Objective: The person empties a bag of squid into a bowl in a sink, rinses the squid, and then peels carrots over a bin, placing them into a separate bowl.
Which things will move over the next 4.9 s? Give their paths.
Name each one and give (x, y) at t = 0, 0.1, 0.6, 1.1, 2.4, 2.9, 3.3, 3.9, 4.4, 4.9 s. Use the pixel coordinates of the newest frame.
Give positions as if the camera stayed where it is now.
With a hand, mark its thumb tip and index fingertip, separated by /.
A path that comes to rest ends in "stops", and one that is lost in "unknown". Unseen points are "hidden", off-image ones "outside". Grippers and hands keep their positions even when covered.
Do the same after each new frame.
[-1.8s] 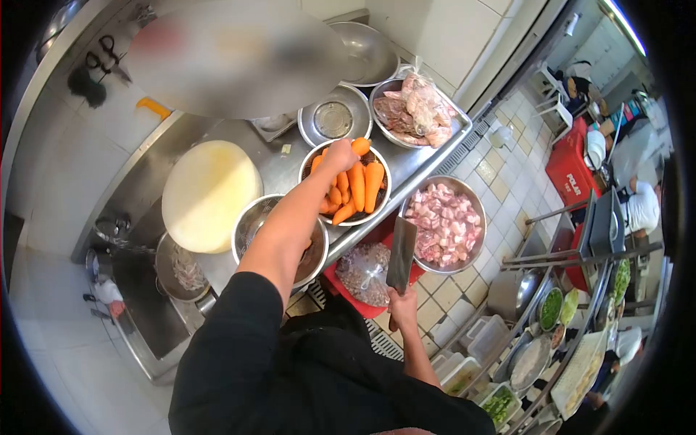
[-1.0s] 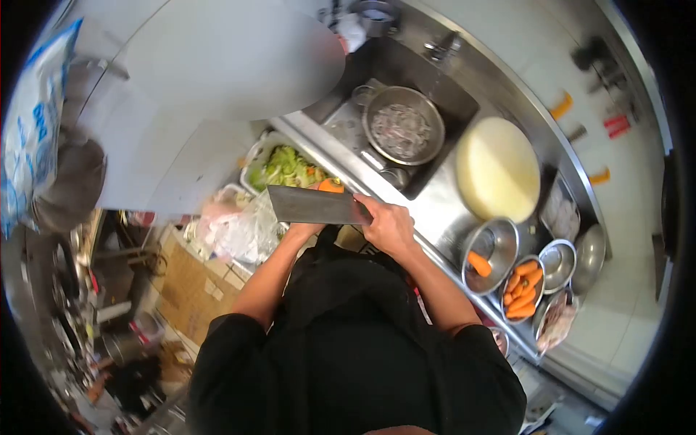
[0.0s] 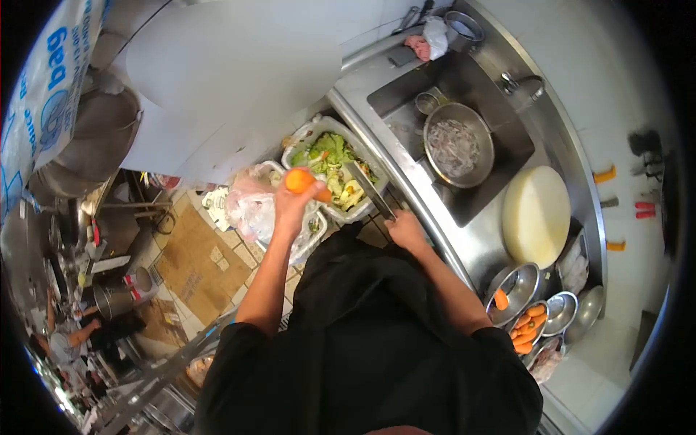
steel cleaver: (370, 191) (374, 181) (364, 200) (522, 277) (529, 306) (376, 218) (339, 212) (485, 236) (527, 317) (416, 227)
peeled carrot: (306, 184) (309, 177) (310, 191) (472, 245) (498, 301) (498, 301) (498, 301) (498, 301) (498, 301) hidden
short peeled carrot: hidden hidden hidden hidden (528, 272) (383, 204) (339, 203) (435, 237) (525, 284) hidden
left hand: (319, 185)/(305, 175) (306, 176)/(295, 170) (299, 196)/(297, 188) (485, 259)/(488, 242) (523, 288)/(522, 277) (393, 216)/(388, 211) (347, 222)/(343, 213) (428, 250)/(434, 233) (501, 296)/(505, 280) (326, 259)/(316, 253)
right hand: (388, 221)/(391, 217) (384, 217)/(388, 215) (379, 231)/(382, 231) (499, 306)/(497, 303) (512, 328)/(517, 322) (419, 236)/(416, 218) (377, 220)/(374, 210) (475, 266)/(473, 266) (502, 323)/(498, 323) (433, 272)/(432, 253)

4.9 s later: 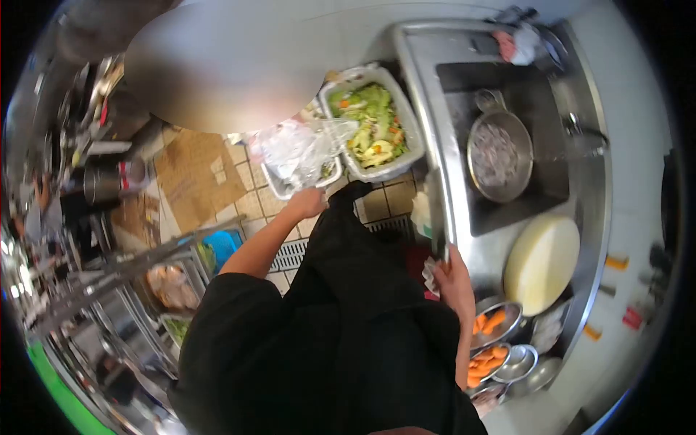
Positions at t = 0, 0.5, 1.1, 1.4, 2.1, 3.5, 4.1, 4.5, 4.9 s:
steel cleaver: (437, 215) (299, 160) (277, 144) (285, 142) (254, 130) (295, 144) (537, 311) (516, 369) (487, 397)
clear plastic bag: (304, 150) (304, 150) (288, 159) (291, 157) (297, 150) stops
left hand: (328, 208)/(320, 198) (292, 300)/(289, 304) (277, 282)/(279, 282) (283, 281)/(284, 281) (270, 258)/(272, 259) (252, 241)/(253, 246) (369, 197)/(371, 191) (477, 259)/(480, 253) (500, 268)/(500, 264)
right hand: (434, 269)/(440, 249) (319, 179)/(323, 168) (283, 148)/(288, 146) (292, 148)/(296, 147) (270, 135)/(273, 129) (326, 174)/(327, 154) (499, 329)/(513, 318) (489, 374)/(491, 371) (466, 392)/(466, 390)

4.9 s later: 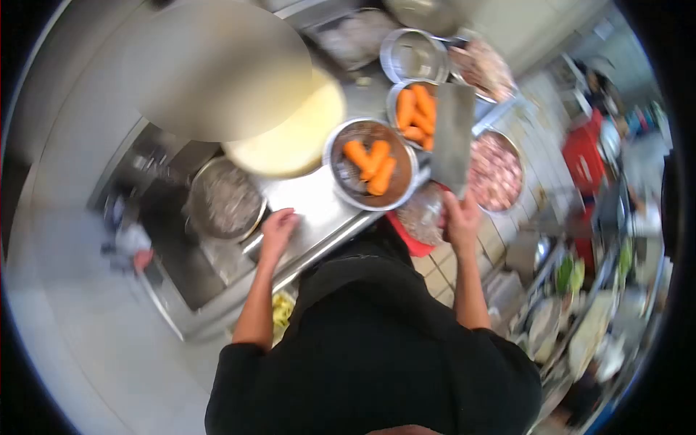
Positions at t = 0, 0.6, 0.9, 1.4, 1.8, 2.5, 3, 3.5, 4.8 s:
steel cleaver: (452, 141) (480, 195) (484, 160) (372, 133) (231, 241) (248, 369) (258, 375) (241, 351) (463, 193)
long peeled carrot: hidden (400, 105) (398, 106) (307, 189) (257, 292) (266, 341) (265, 341) (285, 354) (382, 167)
left hand: (295, 217)/(295, 211) (415, 112)/(401, 102) (413, 107)/(404, 97) (319, 198)/(297, 180) (236, 296)/(235, 287) (253, 347)/(252, 347) (257, 351)/(258, 350) (274, 357)/(273, 359) (457, 132)/(444, 118)
right hand: (448, 194)/(447, 190) (465, 227)/(462, 231) (474, 196)/(471, 198) (384, 171)/(382, 168) (263, 249)/(257, 240) (241, 338)/(231, 344) (247, 345)/(238, 352) (245, 325)/(243, 327) (456, 226)/(455, 223)

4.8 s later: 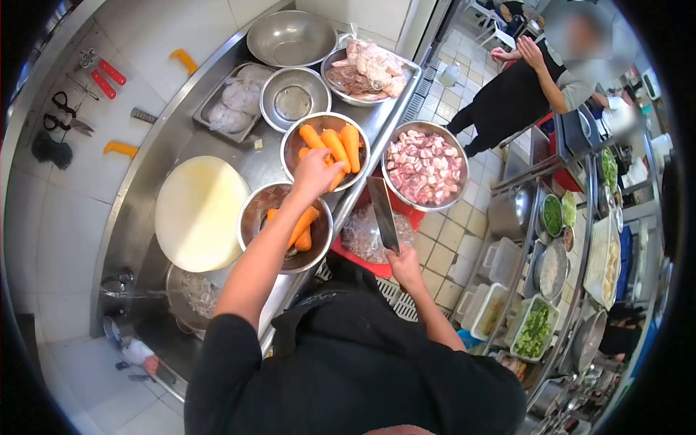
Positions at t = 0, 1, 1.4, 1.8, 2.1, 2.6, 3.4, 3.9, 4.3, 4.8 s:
steel cleaver: (384, 215) (278, 220) (225, 391) (252, 423) (261, 420) (213, 381) (377, 215) (387, 211) (323, 195) (229, 392)
tapered peeled carrot: (308, 156) (227, 262) (238, 352) (260, 387) (286, 418) (270, 396) (281, 239) (276, 215) hidden hidden
thick peeled carrot: hidden hidden hidden hidden hidden hidden (331, 149) (327, 144) (249, 256) (228, 380)
left hand: (343, 166)/(328, 155) (227, 268)/(213, 251) (238, 367)/(239, 365) (260, 399)/(263, 400) (273, 428)/(275, 430) (265, 400)/(257, 398) (297, 195)/(281, 182) (346, 153)/(329, 141) (257, 273)/(258, 245) (229, 377)/(224, 374)
right hand: (388, 252)/(388, 248) (304, 246)/(297, 235) (231, 365)/(216, 365) (242, 401)/(235, 405) (251, 398)/(252, 401) (229, 359)/(225, 358) (383, 247)/(386, 243) (392, 243)/(394, 244) (343, 233)/(343, 229) (236, 367)/(221, 369)

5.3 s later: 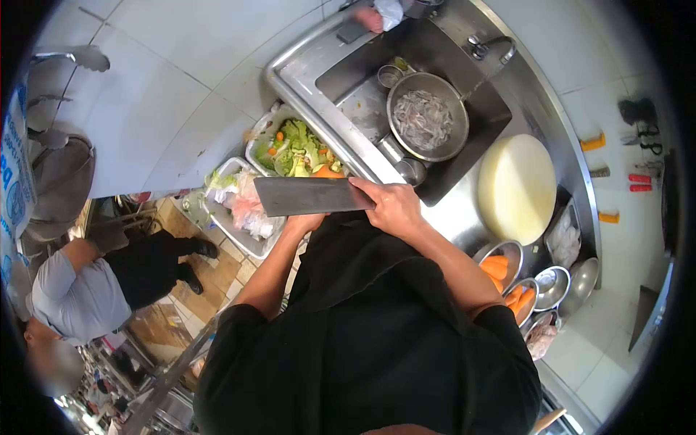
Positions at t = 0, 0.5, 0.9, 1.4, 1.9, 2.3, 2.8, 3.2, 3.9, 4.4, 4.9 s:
steel cleaver: (312, 196) (316, 205) (427, 173) (505, 323) (464, 347) (488, 345) (505, 234) (357, 195) (321, 189) (504, 222) (492, 339)
thick peeled carrot: (326, 176) (275, 239) (342, 203) (500, 262) (508, 255) hidden hidden hidden hidden hidden hidden
peeled carrot: hidden hidden hidden (532, 310) (514, 302) (522, 297) (494, 212) (367, 174) (294, 226) (447, 196) (510, 274)
left hand: (334, 196)/(329, 199) (293, 248)/(284, 243) (359, 224)/(355, 204) (508, 282)/(517, 265) (520, 309)/(521, 296) (521, 301)/(521, 299) (493, 233)/(489, 221) (371, 197)/(366, 199) (314, 238)/(302, 232) (446, 217)/(449, 197) (513, 288)/(524, 271)
right hand: (368, 201)/(356, 181) (362, 208)/(352, 203) (444, 218)/(443, 206) (483, 338)/(482, 335) (446, 353)/(442, 353) (469, 350)/(467, 348) (499, 272)/(509, 259) (408, 203)/(403, 185) (370, 197)/(361, 190) (493, 259)/(495, 252) (472, 347)/(469, 347)

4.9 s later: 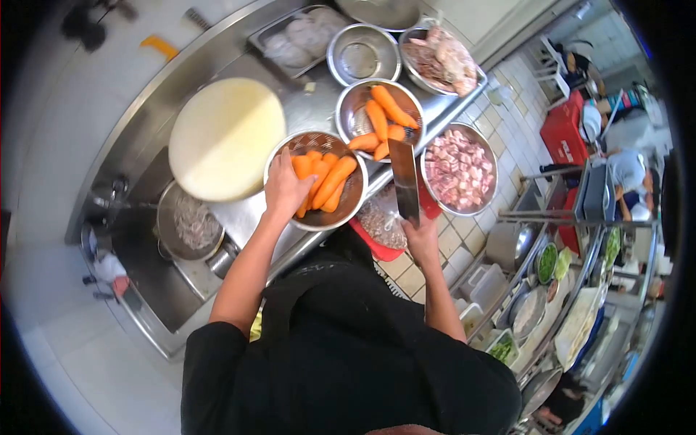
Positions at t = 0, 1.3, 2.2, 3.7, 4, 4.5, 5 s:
steel cleaver: (405, 182) (216, 274) (233, 378) (435, 175) (433, 162) (216, 259) (226, 391)
peeled carrot: (301, 175) hidden hidden (305, 156) (305, 156) hidden hidden
large peeled carrot: (391, 107) (211, 255) (241, 396) (285, 168) (285, 168) hidden hidden
stubby peeled carrot: (363, 142) (363, 142) hidden (360, 136) (352, 132) (208, 281) (221, 363)
left hand: (317, 173)/(299, 152) (226, 260)/(214, 252) (239, 392)/(244, 393) (373, 135)/(372, 129) (359, 134)/(357, 129) (219, 282)/(206, 274) (228, 369)/(224, 366)
right hand: (405, 220)/(407, 219) (262, 253)/(236, 244) (223, 351)/(224, 351) (428, 210)/(429, 214) (427, 197)/(427, 199) (251, 246)/(231, 240) (213, 362)/(203, 372)

